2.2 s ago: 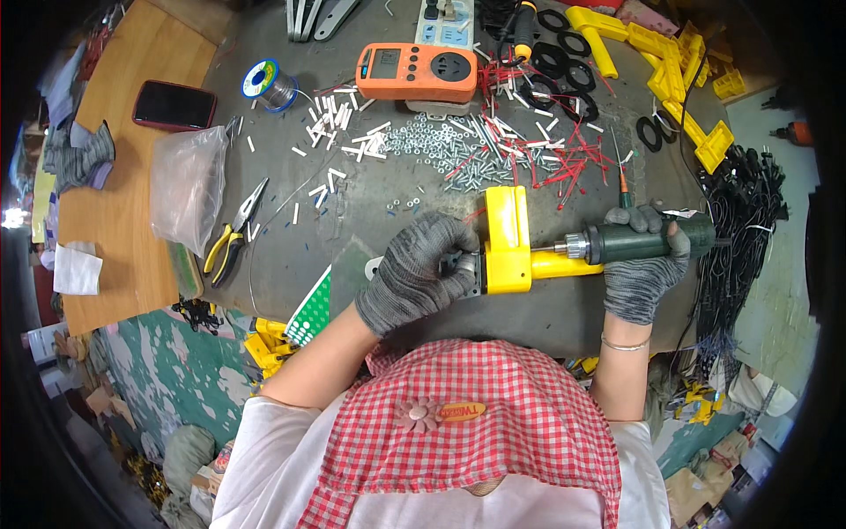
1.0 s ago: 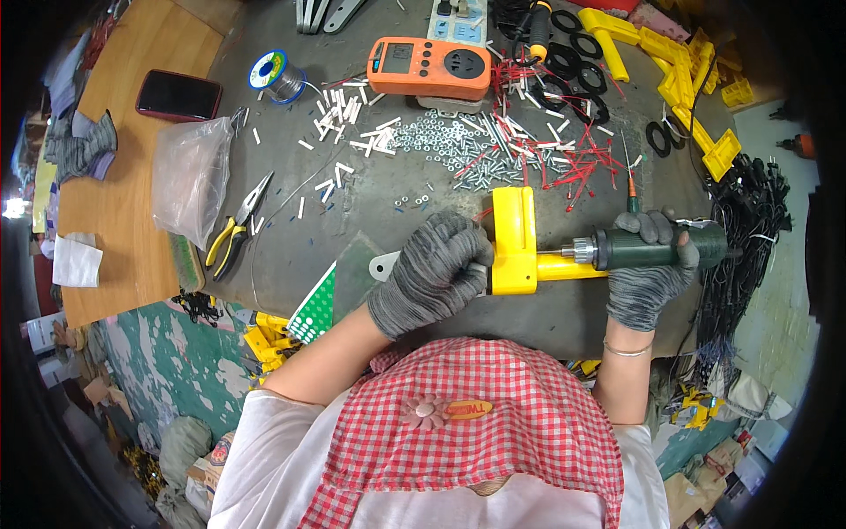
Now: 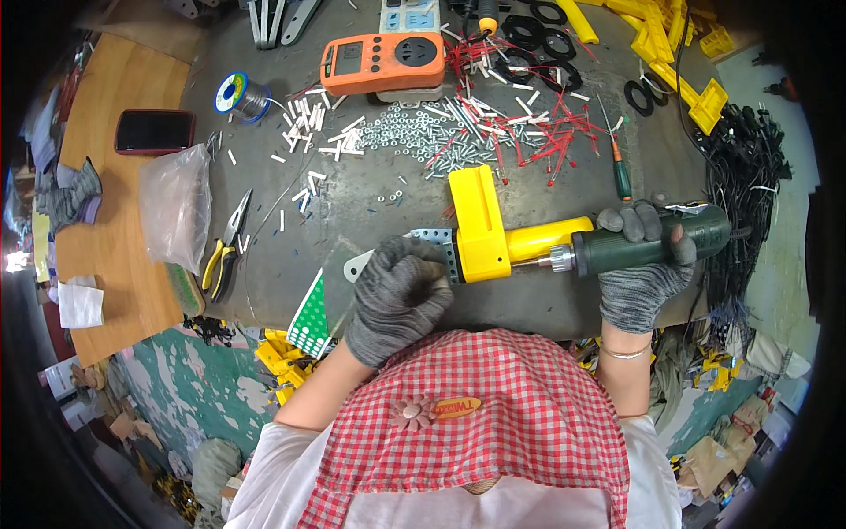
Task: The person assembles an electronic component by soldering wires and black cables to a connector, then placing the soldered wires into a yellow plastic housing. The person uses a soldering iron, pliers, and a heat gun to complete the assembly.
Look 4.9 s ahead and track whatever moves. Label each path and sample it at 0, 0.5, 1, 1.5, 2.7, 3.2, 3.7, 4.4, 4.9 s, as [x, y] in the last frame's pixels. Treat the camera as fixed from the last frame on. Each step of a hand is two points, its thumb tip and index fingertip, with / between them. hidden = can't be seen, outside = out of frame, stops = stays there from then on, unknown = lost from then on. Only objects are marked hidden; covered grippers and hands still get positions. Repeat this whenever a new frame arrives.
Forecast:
dark green electric screwdriver: [637, 246] [633, 243] [632, 239] [630, 237] [640, 235] [640, 239] [676, 111] [676, 136] [676, 136]
yellow plastic housing with metal heating plate: [484, 249] [483, 248] [479, 247] [479, 247] [464, 243] [477, 244] [472, 248] [493, 273] [493, 270]
black power cord: hidden hidden hidden hidden hidden hidden hidden [702, 251] [673, 268]
left hand: [438, 278]/[437, 271] [435, 299]/[431, 292] [376, 200]/[375, 192] [383, 221]/[381, 212] [435, 285]/[431, 276] [449, 288]/[445, 279] [439, 293]/[428, 254] [453, 315]/[448, 245] [464, 310]/[468, 243]
right hand: [684, 235]/[662, 197] [683, 232]/[663, 195] [682, 228]/[660, 191] [680, 219]/[656, 185] [664, 217]/[648, 195] [674, 223]/[658, 200] [672, 136]/[686, 117] [701, 251]/[702, 251] [629, 303]/[635, 291]

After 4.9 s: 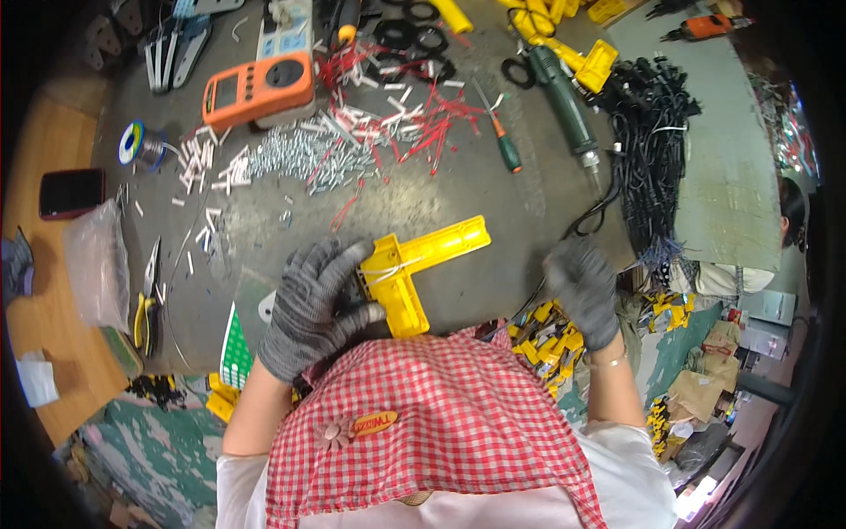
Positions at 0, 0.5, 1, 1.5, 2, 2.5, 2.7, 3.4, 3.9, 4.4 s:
yellow plastic housing with metal heating plate: [391, 268] [373, 285] [358, 280] stops
black power cord: [583, 225] [557, 181] [552, 196] [563, 189] [524, 200] [523, 209] [523, 206] [538, 203] [546, 209] [541, 215]
white insulating sleeve: hidden hidden [246, 185] [292, 189] [353, 197] hidden hidden hidden hidden hidden
left hand: [375, 315]/[361, 247] [370, 328]/[363, 268] [238, 198]/[228, 184] [286, 206]/[283, 186] [350, 219]/[346, 195] [356, 249]/[359, 224] [342, 232]/[337, 212] [378, 251]/[380, 231] [220, 241]/[210, 237] [348, 216]/[343, 196]
right hand: [545, 270]/[549, 257] [513, 199]/[480, 213] [381, 205]/[387, 197] [387, 166]/[389, 170] [360, 199]/[361, 210] [369, 236]/[369, 236] [370, 222]/[370, 219] [387, 217]/[389, 221] [377, 191]/[377, 202] [381, 189]/[378, 198]

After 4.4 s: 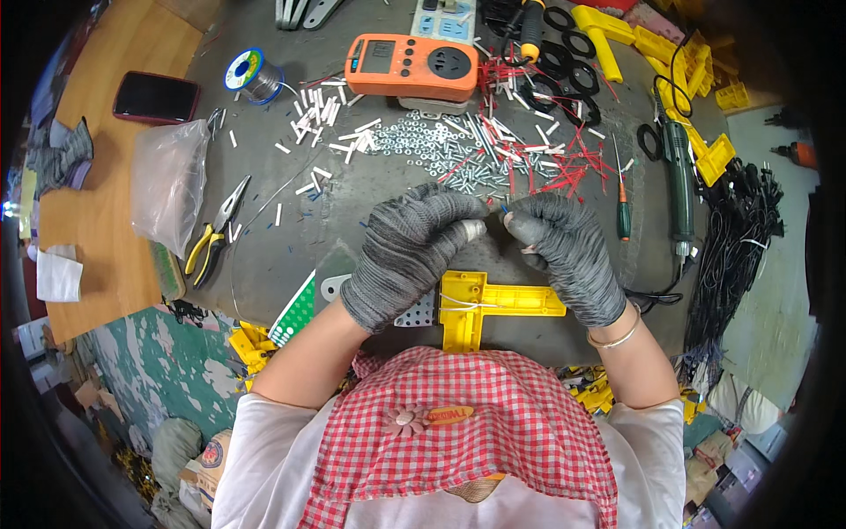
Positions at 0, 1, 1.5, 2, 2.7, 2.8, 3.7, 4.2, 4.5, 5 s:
black power cord: [644, 300] [641, 295] [664, 291] [646, 294] [650, 303] [660, 299] [644, 297] [675, 293] [652, 276] [641, 279]
left hand: [473, 231]/[474, 209] [481, 246]/[488, 226] [484, 260]/[489, 238] [486, 251]/[498, 208] [526, 283]/[516, 239] [524, 268]/[513, 244] [504, 319]/[542, 290] [467, 183]/[468, 166] [481, 215]/[480, 197] [481, 220]/[483, 208]
right hand: [516, 220]/[504, 222] [510, 248]/[501, 248] [536, 262]/[525, 251] [493, 268]/[485, 237] [517, 289]/[524, 264] [523, 292]/[518, 263] [543, 198]/[541, 192] [543, 248]/[540, 230] [501, 210]/[502, 185] [501, 221]/[500, 205]

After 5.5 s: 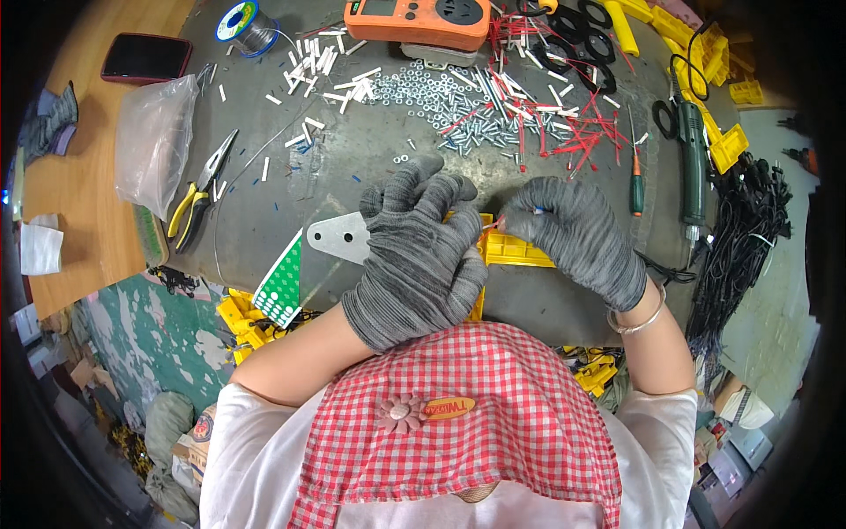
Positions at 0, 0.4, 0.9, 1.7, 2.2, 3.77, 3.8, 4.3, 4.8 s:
black power cord: [665, 274] [664, 265] [656, 264] [648, 254] [650, 252] [659, 269] [659, 271] stops
left hand: [467, 257]/[465, 225] [484, 237]/[476, 214] [481, 224]/[477, 211] [480, 230]/[486, 213] [472, 224]/[474, 208] [455, 270]/[479, 252] [453, 269]/[476, 253] [455, 279]/[481, 251] [443, 293]/[463, 265]
right hand: [516, 224]/[507, 220] [502, 212]/[499, 208] [515, 221]/[514, 200] [508, 249]/[503, 206] [507, 230]/[496, 222] [495, 203]/[499, 188] [496, 201]/[499, 184] [492, 202]/[496, 182] [521, 275]/[516, 246]

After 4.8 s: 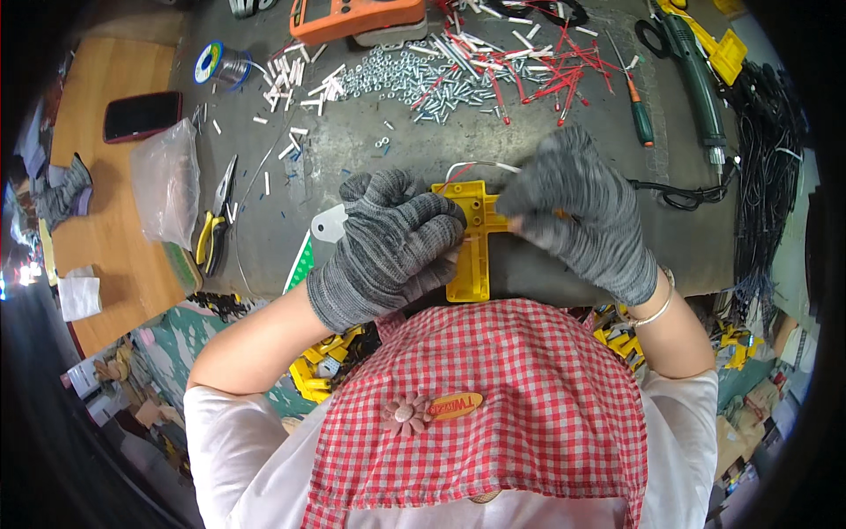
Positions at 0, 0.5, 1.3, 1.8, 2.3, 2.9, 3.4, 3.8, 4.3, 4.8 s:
black power cord: [677, 196] [664, 193] [666, 192] [666, 190] [666, 185] [612, 170] stops
black and orange soldering iron: hidden hidden hidden hidden hidden hidden outside outside outside [490, 24]
strand of solder wire: [249, 185] [249, 185] [249, 185] [249, 185] [249, 185] [249, 185] [249, 185] [243, 254] [326, 131] [341, 111]
left hand: [448, 265]/[459, 232] [456, 246]/[455, 224] [458, 231]/[457, 211] [463, 240]/[464, 220] [467, 254]/[469, 227] [438, 263]/[444, 223] [295, 266]/[282, 232] [262, 305]/[261, 291] [429, 183]/[434, 154] [444, 174]/[442, 149]
right hand: [511, 227]/[501, 198] [496, 231]/[490, 205] [489, 240]/[489, 221] [503, 250]/[499, 225] [508, 255]/[495, 227] [535, 182]/[535, 156] outside outside outside outside/[476, 8]

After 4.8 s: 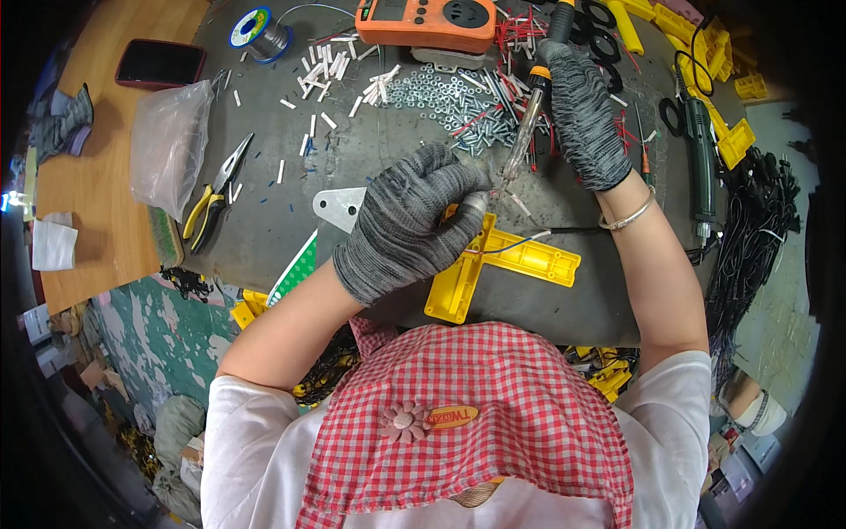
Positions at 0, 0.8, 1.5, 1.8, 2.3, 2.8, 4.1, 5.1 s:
black power cord: [690, 254] [690, 254] [690, 254] [690, 254] [690, 254] [690, 254] [666, 243] [657, 239]
black and orange soldering iron: [542, 74] [546, 109] [522, 132] [560, 91] [533, 81] [544, 82] outside outside
strand of solder wire: [382, 119] [352, 155] [350, 143] [255, 186] stops
white insulating sleeve: [521, 205] [521, 205] [521, 205] [521, 205] [521, 205] [521, 205] [503, 214] [490, 208]
left hand: [473, 207]/[478, 184] [456, 267]/[462, 250] [403, 232]/[406, 213] [396, 187]/[402, 167] [465, 224]/[469, 197] [462, 228]/[465, 195] [460, 234]/[465, 203] [464, 229]/[471, 202]
right hand: [545, 48]/[531, 54] [553, 74]/[532, 82] [522, 100]/[516, 107] [563, 71]/[545, 74] [535, 59]/[526, 56] [558, 47]/[541, 54] [523, 236]/[525, 224] [513, 264]/[504, 240]

